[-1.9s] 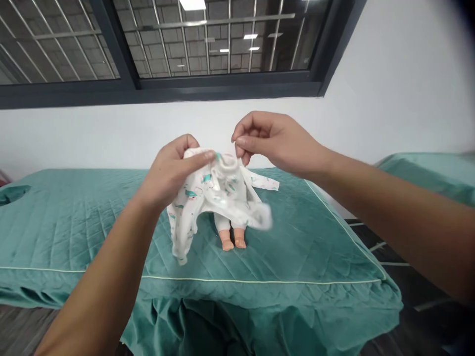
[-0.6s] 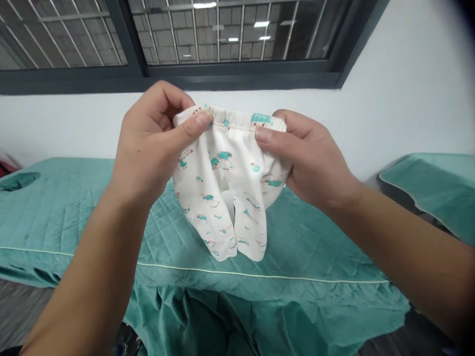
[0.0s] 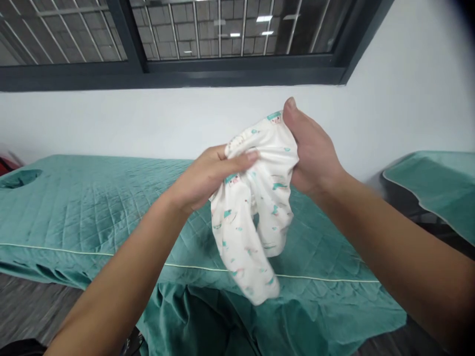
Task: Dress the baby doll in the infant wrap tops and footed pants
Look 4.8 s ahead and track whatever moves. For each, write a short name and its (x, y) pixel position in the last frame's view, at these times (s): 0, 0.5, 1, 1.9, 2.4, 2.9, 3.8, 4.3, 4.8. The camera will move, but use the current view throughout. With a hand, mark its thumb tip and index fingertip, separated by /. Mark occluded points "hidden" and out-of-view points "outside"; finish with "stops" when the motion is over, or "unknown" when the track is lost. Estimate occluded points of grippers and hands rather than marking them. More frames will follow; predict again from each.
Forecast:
white printed baby pants: (254, 196) (245, 209) (238, 200) (249, 203) (241, 207) (239, 249) (237, 225) (237, 216) (233, 214)
left hand: (265, 154)/(264, 161) (269, 185)/(264, 180) (244, 160)/(246, 160) (249, 195)/(255, 188) (247, 179)/(249, 182) (246, 226)/(246, 226) (240, 208)/(242, 206) (237, 195)/(240, 195) (232, 199)/(232, 193)
right hand: (287, 96)/(277, 133) (253, 144)/(249, 159) (241, 194)/(236, 198) (264, 157)/(245, 166) (256, 181)/(246, 180) (248, 230)/(244, 233) (258, 210)/(252, 208) (258, 198)/(256, 194) (254, 204)/(256, 195)

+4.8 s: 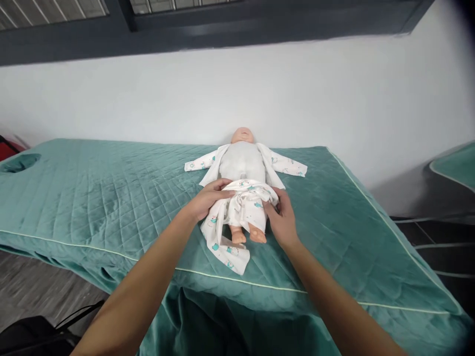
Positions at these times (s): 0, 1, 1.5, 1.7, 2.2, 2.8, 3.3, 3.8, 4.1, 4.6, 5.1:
white printed baby pants: (237, 213) (239, 215) (239, 213) (239, 212) (234, 209) (242, 210) (242, 224) (248, 236) (240, 236) (242, 233) (235, 220)
right hand: (264, 201)/(267, 189) (241, 179)/(246, 182) (236, 182)/(234, 183) (235, 179)/(233, 182) (233, 195)/(228, 190) (232, 186)/(236, 190) (234, 206)/(233, 202) (238, 209)/(234, 210) (236, 215)/(241, 215) (240, 213)/(242, 215) (237, 210)/(234, 208)

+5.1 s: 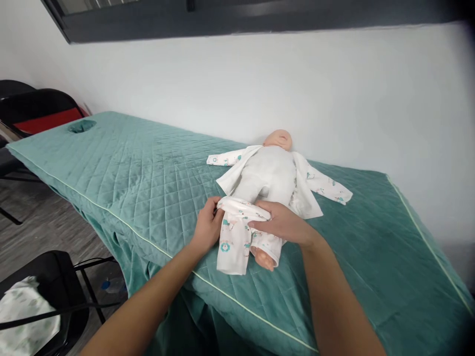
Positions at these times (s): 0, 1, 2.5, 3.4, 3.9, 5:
white printed baby pants: (245, 230) (256, 222) (258, 224) (258, 221) (255, 213) (260, 218)
left hand: (225, 205)/(225, 203) (227, 183)/(235, 190) (233, 191)/(228, 192) (263, 195)/(258, 191) (251, 169)/(246, 173) (245, 175)/(245, 174)
right hand: (250, 221)/(247, 217) (278, 187)/(271, 190) (280, 199)/(280, 200) (289, 188)/(292, 189) (287, 186)/(291, 189) (295, 187)/(298, 190)

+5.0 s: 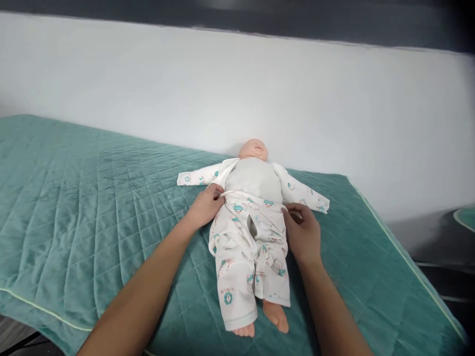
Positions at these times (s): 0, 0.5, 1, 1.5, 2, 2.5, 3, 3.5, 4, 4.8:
white printed baby pants: (250, 250) (247, 251) (245, 247) (242, 249) (242, 244) stops
left hand: (225, 197)/(224, 194) (228, 196)/(228, 186) (228, 188)/(225, 185) (235, 185)/(237, 187) (237, 176)/(231, 181) (233, 182)/(234, 186) (229, 190)/(225, 194) (232, 196)/(230, 191) (228, 186)/(223, 189) (229, 197)/(228, 193)
right hand: (283, 207)/(285, 209) (270, 220)/(278, 214) (270, 213)/(273, 211) (270, 209)/(275, 212) (273, 185)/(278, 191) (274, 205)/(275, 195) (274, 213)/(276, 214) (273, 216)/(277, 214) (274, 207)/(272, 206) (272, 209)/(270, 204)

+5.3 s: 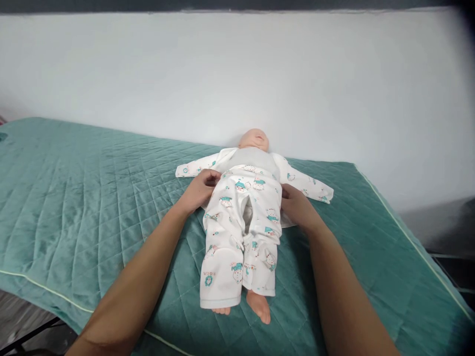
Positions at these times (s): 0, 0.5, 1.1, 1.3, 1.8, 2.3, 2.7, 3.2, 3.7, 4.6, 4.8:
left hand: (224, 191)/(223, 180) (226, 191)/(226, 180) (228, 185)/(224, 183) (222, 181)/(209, 184) (228, 181)/(228, 173) (229, 186)/(231, 176) (229, 185)/(233, 174) (230, 184)/(229, 179) (218, 169)/(221, 178) (212, 193)/(213, 192) (218, 199)/(217, 191)

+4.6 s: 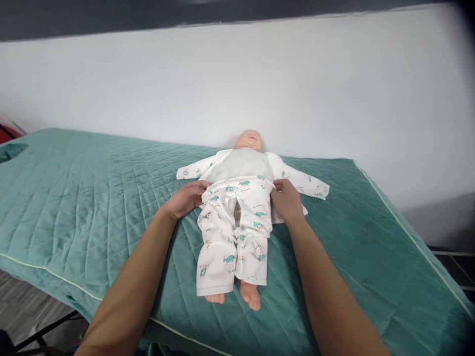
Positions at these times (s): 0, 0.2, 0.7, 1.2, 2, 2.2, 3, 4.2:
left hand: (208, 191)/(209, 190) (214, 197)/(213, 189) (227, 190)/(227, 188) (223, 187)/(226, 177) (227, 185)/(229, 181) (225, 184)/(223, 181) (229, 183)/(228, 179) (235, 160)/(230, 162)
right hand: (273, 191)/(271, 185) (271, 190)/(270, 185) (266, 192)/(265, 183) (266, 185)/(263, 178) (267, 183)/(272, 179) (268, 182)/(272, 171) (270, 182)/(270, 164) (250, 163)/(256, 170)

